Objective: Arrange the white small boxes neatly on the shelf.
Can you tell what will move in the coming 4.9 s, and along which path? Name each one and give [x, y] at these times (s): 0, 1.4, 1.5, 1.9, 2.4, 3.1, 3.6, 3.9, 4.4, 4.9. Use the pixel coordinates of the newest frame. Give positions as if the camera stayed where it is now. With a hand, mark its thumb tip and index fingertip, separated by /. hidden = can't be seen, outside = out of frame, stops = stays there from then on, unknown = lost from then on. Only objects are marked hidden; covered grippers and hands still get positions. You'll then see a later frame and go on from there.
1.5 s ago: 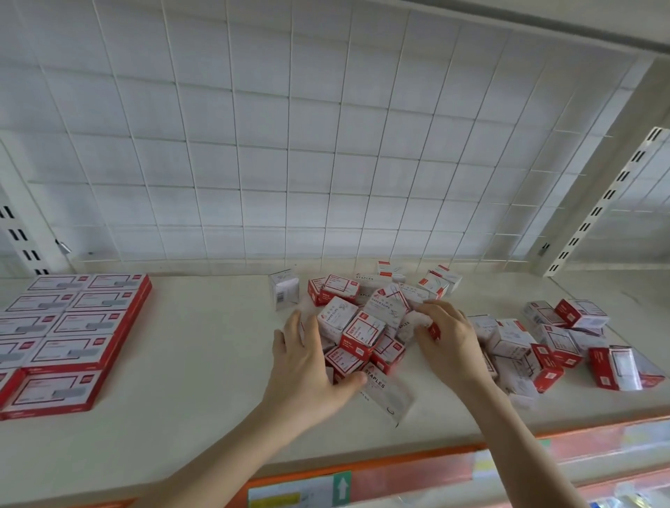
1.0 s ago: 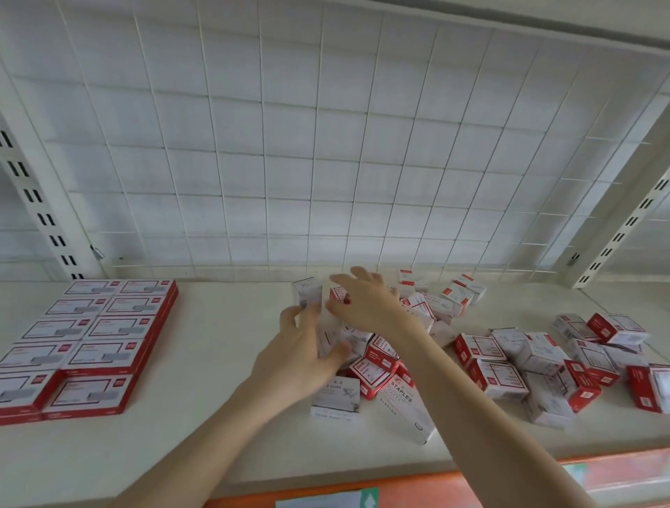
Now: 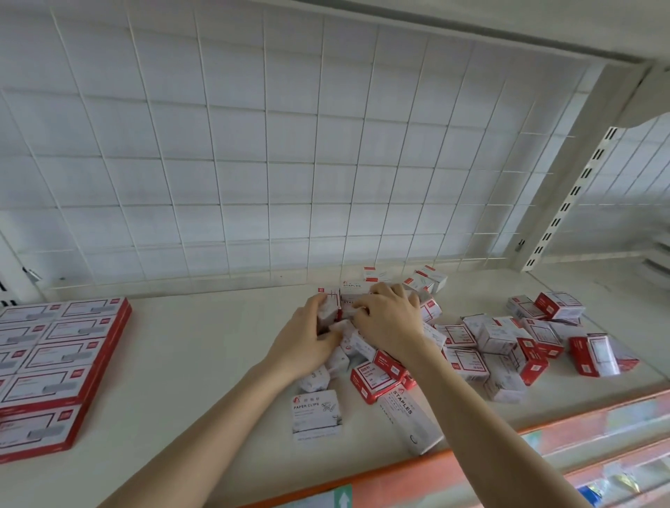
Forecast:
small red and white box: [329, 308] [335, 326] [334, 325] [331, 329] [286, 347] [156, 406] [140, 418] [149, 401] [159, 347] [182, 323]
small red and white box: [389, 363] [393, 358] [396, 356] [395, 352] [367, 304] [246, 368] [238, 396] [231, 381] [220, 342] [231, 321]
left hand: [341, 323]/[328, 289] [346, 333]/[332, 288] [346, 330]/[330, 287] [337, 335]/[328, 293] [307, 353]/[302, 309] [197, 396]/[200, 353] [176, 409]/[188, 370] [176, 391]/[186, 358] [161, 338]/[177, 323] [169, 318]/[195, 304]
right hand: [358, 305]/[349, 307] [388, 331]/[382, 307] [392, 345]/[385, 315] [386, 364]/[382, 322] [349, 319]/[352, 277] [228, 383]/[224, 340] [208, 417]/[216, 361] [200, 398]/[214, 349] [210, 353]/[213, 320] [231, 328]/[233, 308]

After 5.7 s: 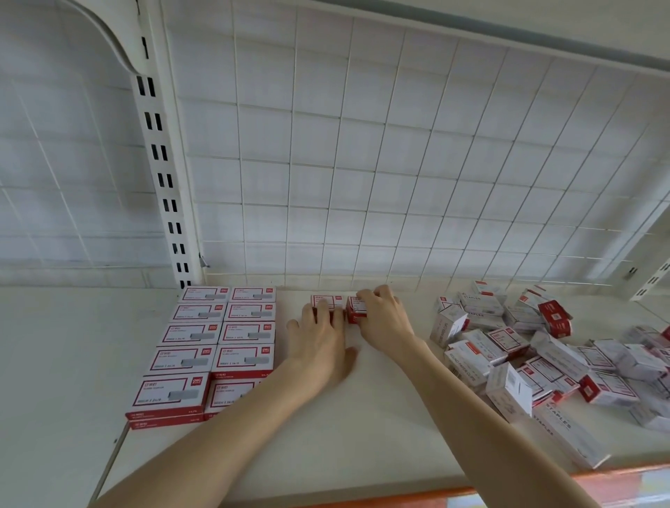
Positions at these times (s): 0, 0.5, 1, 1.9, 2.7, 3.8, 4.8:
left hand: [356, 339]/[338, 301] [352, 330]/[332, 293] [352, 330]/[334, 294] [519, 363]/[503, 333] [592, 364]/[595, 311] [557, 335]/[552, 306] [574, 374]/[545, 346]
right hand: [368, 317]/[360, 295] [356, 306]/[351, 288] [356, 306]/[349, 285] [522, 347]/[510, 333] [610, 348]/[593, 313] [623, 357]/[609, 332] [590, 346]/[579, 339]

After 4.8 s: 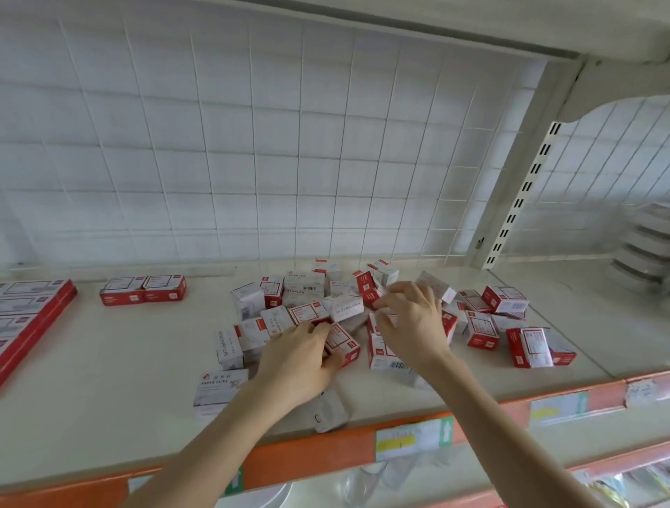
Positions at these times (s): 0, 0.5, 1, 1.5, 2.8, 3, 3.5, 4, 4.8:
small red and white box: hidden [312, 352] [310, 351] hidden [314, 359] [311, 362] [312, 369] [311, 370] [260, 352]
small red and white box: [340, 344] [337, 341] [338, 341] [343, 344] [334, 341] [332, 341] [334, 347] [341, 366] [301, 342]
long white staples box: [328, 408] [324, 402] [329, 382] [421, 346] [433, 339] stops
left hand: [345, 341]/[335, 317] [322, 342]/[328, 307] [314, 343]/[319, 319] [346, 355]/[340, 323] [311, 366]/[316, 313] [317, 368]/[312, 313] [326, 379]/[325, 322] [324, 373]/[313, 328] [276, 351]/[264, 309]
right hand: [382, 313]/[376, 306] [322, 391]/[316, 383] [327, 393]/[317, 364] [410, 347]/[403, 322] [331, 352]/[334, 331] [328, 349]/[334, 330] [340, 356]/[332, 327] [346, 396]/[347, 380] [298, 350]/[296, 318]

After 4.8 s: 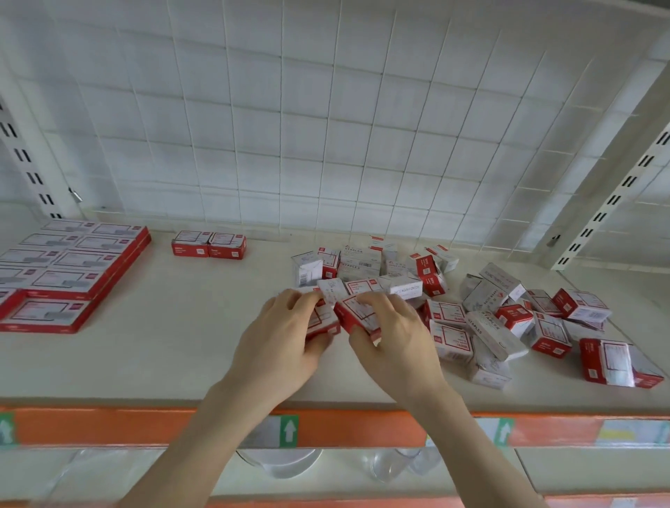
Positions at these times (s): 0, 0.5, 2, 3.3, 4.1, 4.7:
small red and white box: [321, 319] [202, 320] [169, 323] stops
small red and white box: [359, 316] [232, 313] [223, 316] stops
left hand: [336, 321]/[326, 278] [215, 320]/[209, 282] [335, 275]/[337, 260] [389, 253]/[385, 234] [392, 255]/[386, 238] [407, 271]/[408, 259]
right hand: [358, 324]/[356, 292] [230, 325]/[236, 306] [348, 320]/[332, 294] [412, 242]/[417, 230] [414, 250]/[424, 265] [429, 261]/[445, 274]

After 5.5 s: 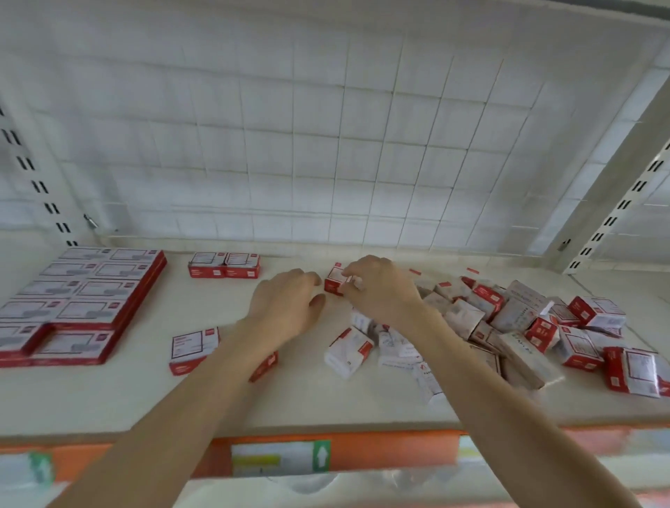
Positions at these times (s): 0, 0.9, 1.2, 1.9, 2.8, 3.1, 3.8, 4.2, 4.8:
small red and white box: [195, 350] [199, 347] [208, 346] [211, 307] [189, 276] stops
small red and white box: [263, 363] [228, 351] [232, 347] [234, 318] [230, 306] [230, 306] [230, 306] [231, 297] [223, 282]
left hand: [324, 288]/[320, 273] [207, 360]/[207, 317] [214, 354]/[210, 326] [189, 310]/[208, 280] [212, 314]/[215, 274] [219, 318]/[216, 274] [224, 315]/[218, 274] [219, 318]/[214, 275] [219, 314]/[212, 275]
right hand: [346, 278]/[341, 269] [227, 351]/[227, 317] [227, 360]/[237, 315] [245, 324]/[239, 295] [245, 309]/[232, 282] [244, 308]/[231, 284] [242, 308]/[231, 282] [245, 301]/[241, 275] [233, 286]/[230, 270]

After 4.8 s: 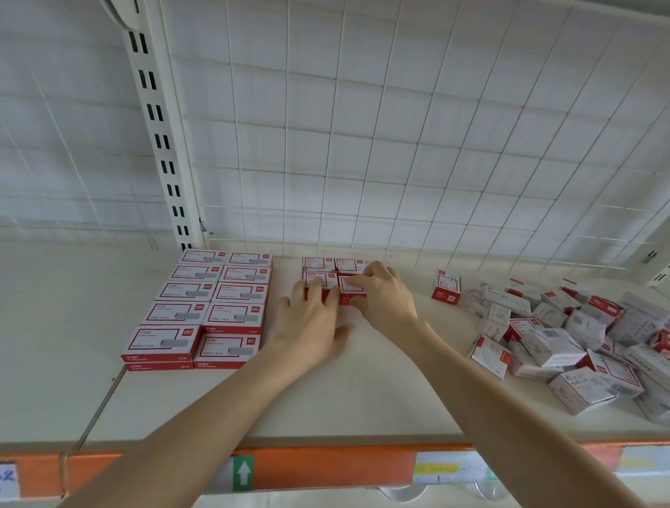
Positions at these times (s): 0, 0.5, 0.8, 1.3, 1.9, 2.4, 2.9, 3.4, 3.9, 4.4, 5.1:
small red and white box: [352, 288] [352, 286] [351, 286] [355, 287] [358, 286] [358, 286] [357, 285] [366, 283] stops
small red and white box: [447, 287] [447, 287] [447, 287] [447, 287] [447, 287] [447, 287] [447, 287] [447, 287] [440, 288] [420, 294] [406, 279]
left hand: [350, 320]/[334, 281] [349, 318]/[334, 281] [349, 317]/[334, 280] [346, 316]/[330, 273] [344, 303]/[319, 275] [342, 304]/[318, 275] [342, 304]/[321, 268] [356, 301]/[340, 265] [411, 300]/[400, 273] [415, 300]/[401, 267] [418, 293]/[398, 261]
right hand: [354, 292]/[346, 276] [354, 289]/[348, 273] [355, 289]/[348, 272] [383, 288]/[381, 268] [370, 293]/[379, 301] [369, 289]/[376, 296] [349, 289]/[365, 270] [365, 282]/[373, 260] [440, 294]/[439, 276] [413, 304]/[410, 267] [426, 276]/[413, 267]

